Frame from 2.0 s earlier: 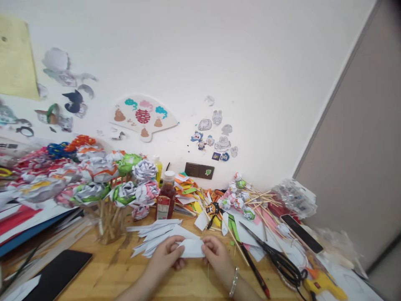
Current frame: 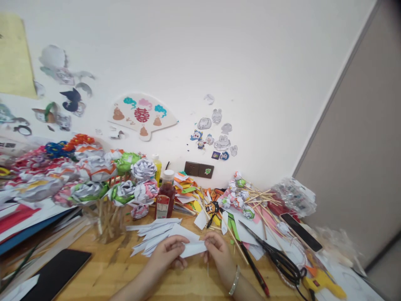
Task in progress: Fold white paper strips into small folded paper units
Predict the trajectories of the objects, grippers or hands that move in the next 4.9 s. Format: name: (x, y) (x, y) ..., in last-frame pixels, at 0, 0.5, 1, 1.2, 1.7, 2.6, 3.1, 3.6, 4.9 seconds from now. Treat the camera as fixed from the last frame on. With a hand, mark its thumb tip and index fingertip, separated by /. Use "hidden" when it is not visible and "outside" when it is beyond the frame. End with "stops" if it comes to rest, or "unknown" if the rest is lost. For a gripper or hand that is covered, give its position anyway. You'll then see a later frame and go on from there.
white folded paper unit: (193, 248) (194, 251) (195, 253) (194, 255) (194, 255) (192, 262) (193, 253) (191, 251) (190, 249)
left hand: (189, 245)/(189, 244) (190, 246)/(188, 249) (191, 249)/(190, 251) (191, 252)/(190, 253) (191, 253)/(191, 257) (193, 253)/(188, 265) (190, 247)/(183, 258) (191, 250)/(189, 253) (191, 249)/(187, 249)
right hand: (205, 240)/(204, 241) (204, 243)/(203, 242) (202, 247)/(201, 245) (201, 249)/(201, 246) (200, 250)/(199, 249) (195, 255)/(197, 263) (202, 243)/(202, 251) (201, 244)/(200, 247) (201, 245)/(203, 239)

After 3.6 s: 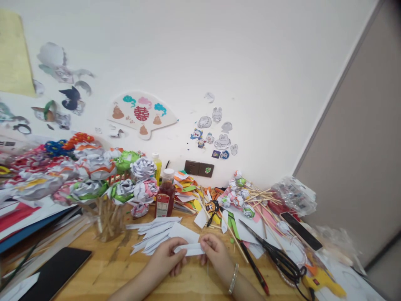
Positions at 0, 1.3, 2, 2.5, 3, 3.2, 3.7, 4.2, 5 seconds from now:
white folded paper unit: (191, 249) (190, 248) (189, 252) (191, 258) (192, 254) (192, 253) (191, 247) (191, 249) (189, 228)
left hand: (191, 248)/(189, 251) (191, 248)/(187, 247) (189, 246)/(190, 243) (192, 259)/(194, 260) (191, 254)/(191, 259) (191, 256)/(194, 257) (184, 244)/(180, 256) (188, 249)/(180, 269) (183, 255)/(191, 245)
right hand: (201, 242)/(200, 246) (201, 243)/(203, 238) (196, 253)/(196, 251) (194, 262)/(189, 258) (195, 253)/(192, 260) (194, 252)/(193, 258) (201, 241)/(201, 250) (202, 240)/(201, 251) (196, 244)/(196, 248)

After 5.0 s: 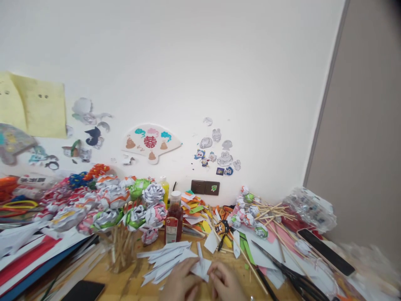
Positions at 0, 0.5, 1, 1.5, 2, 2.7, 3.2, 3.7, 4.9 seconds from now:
white rectangular paper strip: (198, 266) (198, 251) (203, 278) (204, 289) (209, 290) (206, 287) (207, 284) (205, 274) (205, 275)
left hand: (195, 285)/(204, 273) (190, 274)/(199, 262) (200, 276)/(201, 266) (206, 283)/(201, 296) outside (210, 288)/(206, 299) (208, 288)/(207, 293) (202, 275)/(197, 278) (200, 276)/(194, 283)
right hand: (209, 271)/(209, 276) (209, 272)/(209, 276) (209, 278)/(209, 290) (208, 287)/(207, 291) (207, 286)/(207, 288) (212, 276)/(219, 282) (212, 273)/(216, 281) (214, 267)/(217, 272) (215, 265)/(217, 272)

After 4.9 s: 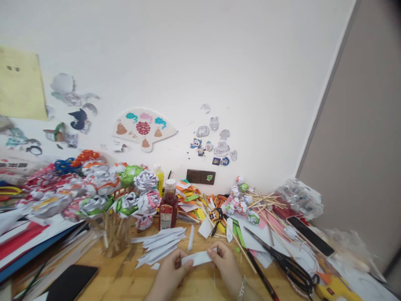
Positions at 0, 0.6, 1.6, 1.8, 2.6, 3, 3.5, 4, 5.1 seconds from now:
white rectangular paper strip: (198, 258) (205, 261) (202, 257) (201, 256) (204, 250) (197, 262) (199, 263) (194, 257) (198, 247)
left hand: (194, 259)/(187, 265) (199, 262)/(191, 269) (198, 260)/(189, 268) (196, 258)/(189, 266) (193, 252)/(186, 263) (191, 249)/(197, 266) (198, 259)/(204, 272) (198, 263)/(198, 260) (197, 258)/(194, 262)
right hand: (208, 249)/(210, 255) (199, 271)/(194, 279) (204, 256)/(201, 280) (208, 251)/(203, 277) (215, 242)/(215, 260) (209, 249)/(210, 270) (212, 246)/(209, 263) (198, 277)/(191, 273) (199, 270)/(195, 272)

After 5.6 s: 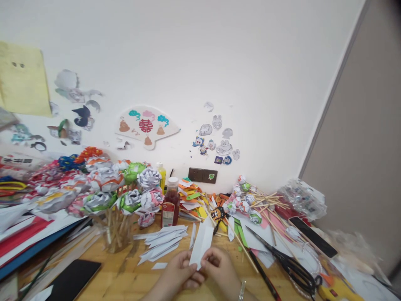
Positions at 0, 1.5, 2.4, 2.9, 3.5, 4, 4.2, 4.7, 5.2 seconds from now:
white rectangular paper strip: (201, 246) (201, 249) (204, 250) (194, 255) (200, 276) (203, 279) (204, 280) stops
left hand: (202, 262)/(201, 262) (203, 274)/(202, 264) (195, 256)/(191, 258) (189, 244)/(187, 251) (196, 254)/(193, 265) (197, 253)/(193, 268) (198, 256)/(194, 269) stops
right hand: (201, 261)/(203, 263) (205, 263)/(202, 260) (216, 244)/(215, 239) (208, 255)/(205, 249) (204, 263)/(197, 253) (205, 262)/(197, 258) (205, 261)/(197, 259) (205, 261)/(200, 266) (203, 263)/(197, 259)

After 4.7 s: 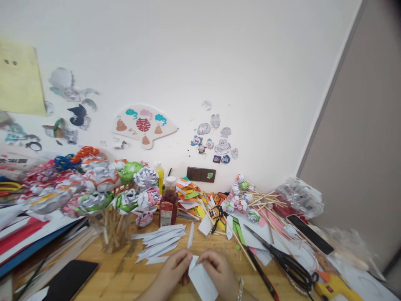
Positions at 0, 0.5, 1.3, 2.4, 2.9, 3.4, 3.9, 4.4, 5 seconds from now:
white rectangular paper strip: (202, 280) (202, 282) (204, 287) (199, 288) (200, 289) (199, 287) (196, 289) (196, 284) (190, 250)
left hand: (195, 254)/(191, 269) (196, 257)/(192, 271) (196, 263)/(195, 279) (196, 262)/(193, 278) (197, 263)/(191, 278) (198, 261)/(190, 273) (198, 258)/(187, 273) (198, 258)/(193, 269) (194, 251)/(193, 257)
right hand: (203, 260)/(197, 265) (201, 262)/(194, 258) (199, 263)/(198, 269) (198, 266)/(200, 275) (198, 264)/(202, 275) (200, 262)/(202, 275) (198, 265)/(200, 277) (200, 261)/(202, 274) (201, 263)/(198, 259)

